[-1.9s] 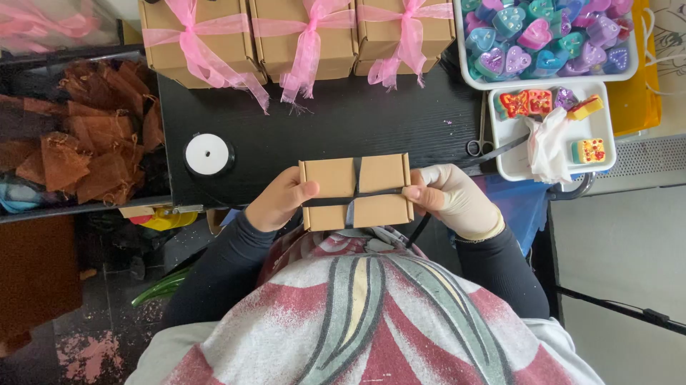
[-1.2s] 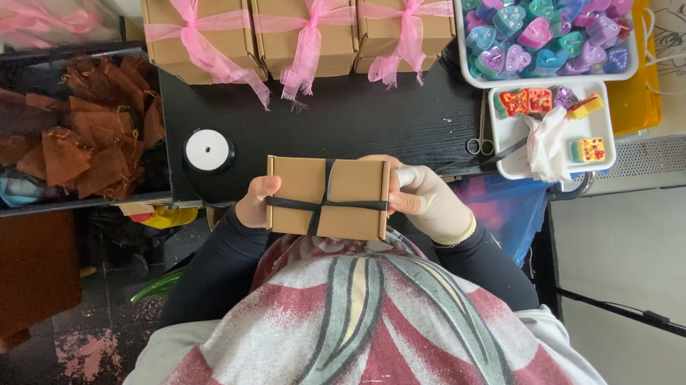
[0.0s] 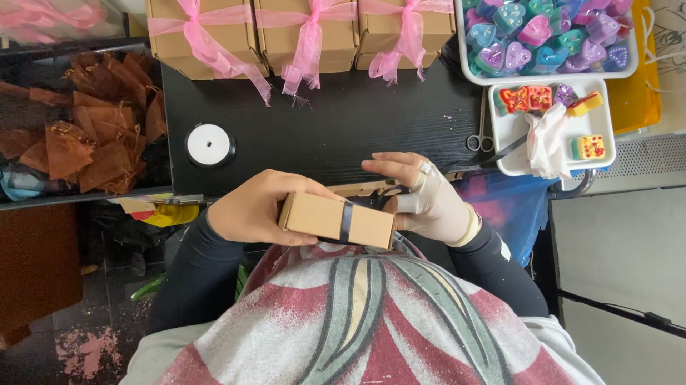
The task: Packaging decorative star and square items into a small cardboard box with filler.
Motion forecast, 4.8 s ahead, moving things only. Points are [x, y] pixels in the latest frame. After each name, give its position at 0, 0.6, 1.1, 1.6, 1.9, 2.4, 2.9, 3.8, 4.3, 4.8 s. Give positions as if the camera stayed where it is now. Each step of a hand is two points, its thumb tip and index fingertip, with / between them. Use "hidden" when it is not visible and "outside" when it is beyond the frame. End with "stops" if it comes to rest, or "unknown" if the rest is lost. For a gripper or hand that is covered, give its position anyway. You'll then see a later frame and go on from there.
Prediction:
small closed cardboard box: [339, 220] [318, 232] [310, 224] [339, 173] [351, 162] [359, 161] stops
length of black ribbon: [346, 221] [333, 220] [320, 212] [341, 177] [350, 163] [358, 157] [357, 156] [366, 161] [326, 150] [342, 157]
left hand: [313, 246]/[336, 201] [291, 258]/[318, 212] [288, 256]/[306, 209] [319, 166]/[320, 136] [330, 153]/[324, 129] [345, 156]/[323, 132] [338, 151]/[314, 112] [379, 206]/[376, 175] [164, 132]/[142, 92] [301, 143]/[287, 145]
right hand: [382, 226]/[397, 212] [379, 233]/[380, 220] [377, 216]/[389, 222] [386, 200]/[408, 205] [404, 175]/[417, 184] [399, 160]/[399, 172] [396, 159]/[376, 163] [407, 152]/[386, 159] [408, 151]/[392, 172] [411, 162]/[389, 174]

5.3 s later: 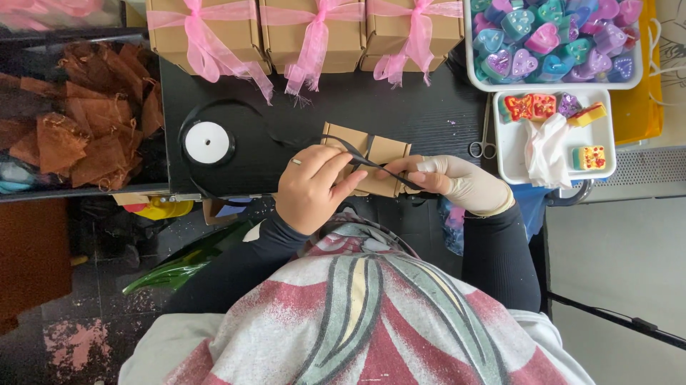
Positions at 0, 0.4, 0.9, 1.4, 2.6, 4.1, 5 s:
small closed cardboard box: [364, 159] [363, 159] [365, 156] [362, 150] [359, 146] [369, 151] [368, 150]
length of black ribbon: [359, 159] [361, 159] [362, 159] [366, 153] [367, 150] [373, 156] [367, 155]
left hand: [362, 171]/[348, 155] [359, 152]/[336, 139] [356, 148]/[348, 145] [369, 161]/[353, 149] [363, 160]/[351, 153] [378, 163]/[392, 127] [352, 173]/[331, 162]
right hand: [416, 176]/[389, 176] [414, 174]/[385, 174] [426, 162]/[389, 162] [434, 146]/[400, 151] [359, 186]/[380, 169] [382, 178]/[401, 154] [394, 172]/[403, 174]

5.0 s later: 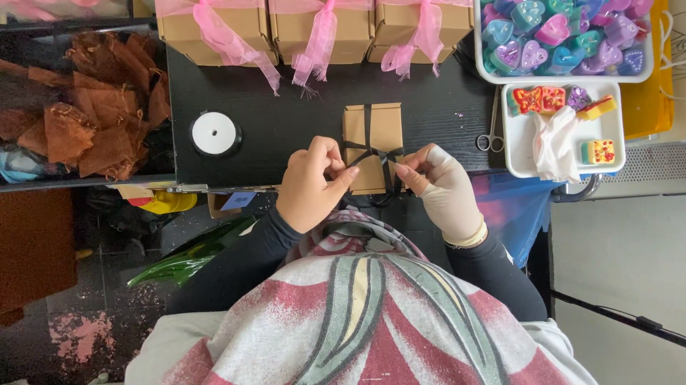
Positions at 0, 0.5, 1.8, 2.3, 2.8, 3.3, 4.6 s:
left hand: [356, 170]/[336, 159] [347, 169]/[337, 143] [369, 197]/[345, 136] [366, 207]/[341, 135] [345, 155]/[331, 157] [338, 171]/[336, 174] [337, 192]/[337, 195]
right hand: [399, 169]/[408, 172] [407, 165]/[411, 141] [369, 200]/[416, 144] [395, 178]/[414, 143] [397, 164]/[406, 149] [400, 170]/[379, 154] [388, 166]/[371, 155]

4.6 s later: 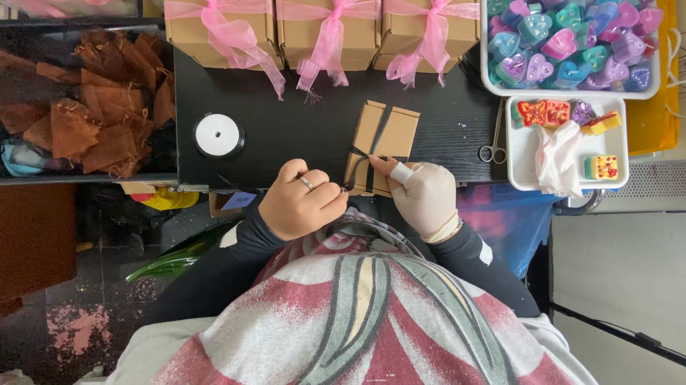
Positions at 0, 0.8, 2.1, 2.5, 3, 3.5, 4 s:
length of black ribbon: [367, 156] [366, 155] [365, 160] [369, 162] [379, 157] [387, 163] [384, 168]
left hand: [339, 194]/[339, 197] [347, 164]/[335, 166] [343, 187]/[348, 185] [359, 178]/[367, 167] [374, 165]/[373, 155] [374, 172]/[379, 164] [374, 174]/[378, 149]
right hand: [390, 169]/[373, 158] [389, 170]/[372, 157] [374, 173]/[379, 161] [372, 177]/[373, 154] [373, 179]/[413, 141] [413, 152]/[423, 135] [420, 160]/[421, 178]

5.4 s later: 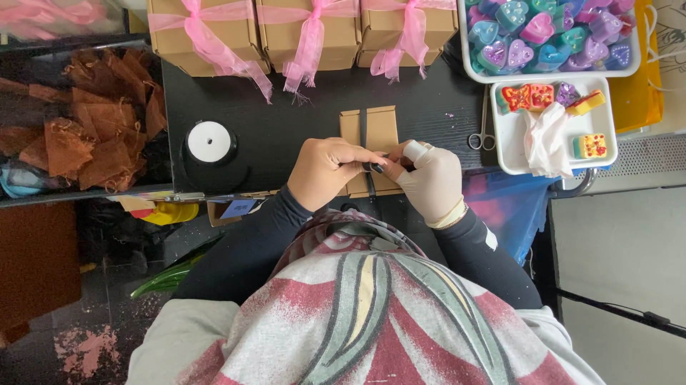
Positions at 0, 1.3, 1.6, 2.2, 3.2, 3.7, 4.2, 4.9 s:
small closed cardboard box: [370, 150] [379, 154] [380, 147] [380, 149] [385, 156] [378, 154] [376, 151] [393, 142]
length of black ribbon: [373, 164] [376, 167] [375, 161] [377, 162] [379, 164] [372, 165] [371, 162] [406, 153]
left hand: [363, 166]/[378, 157] [337, 161]/[318, 148] [332, 158]/[318, 151] [348, 167]/[341, 153] [329, 153]/[333, 145] [318, 150]/[320, 143] [316, 152]/[318, 145] [356, 196]/[356, 180]
right hand: [383, 165]/[394, 161] [408, 162]/[416, 174] [411, 157]/[414, 158] [402, 160]/[413, 157] [448, 165]/[454, 181] [455, 166]/[446, 174] [445, 157]/[437, 164] [405, 186]/[398, 108]

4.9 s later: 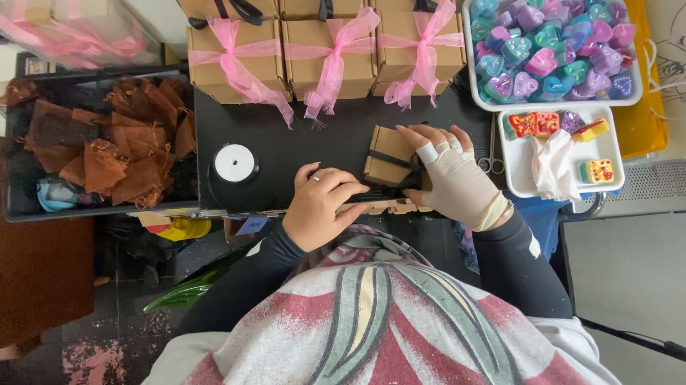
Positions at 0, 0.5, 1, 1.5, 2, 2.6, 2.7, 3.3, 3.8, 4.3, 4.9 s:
small closed cardboard box: [399, 158] [390, 116] outside [346, 11] stops
length of black ribbon: [411, 169] [414, 129] outside [378, 37] stops
empty cardboard box with hinged lid: hidden hidden hidden hidden hidden hidden hidden hidden hidden [449, 214] [422, 173]
left hand: [364, 209]/[363, 194] [273, 174]/[258, 157] [285, 178]/[259, 150] [285, 170]/[260, 142] [282, 167]/[262, 142] [287, 169]/[271, 147] [300, 174]/[286, 154] [338, 183]/[333, 174] [346, 191]/[340, 160] [345, 183]/[339, 157] [345, 220]/[363, 208]
right hand: [410, 200]/[402, 128] [403, 164]/[408, 70] outside outside [352, 64]/outside [368, 121]/[420, 67] [391, 166]/[434, 127] [411, 203]/[436, 185] [403, 190]/[414, 187] [469, 240]/[460, 190] [421, 228]/[402, 173]

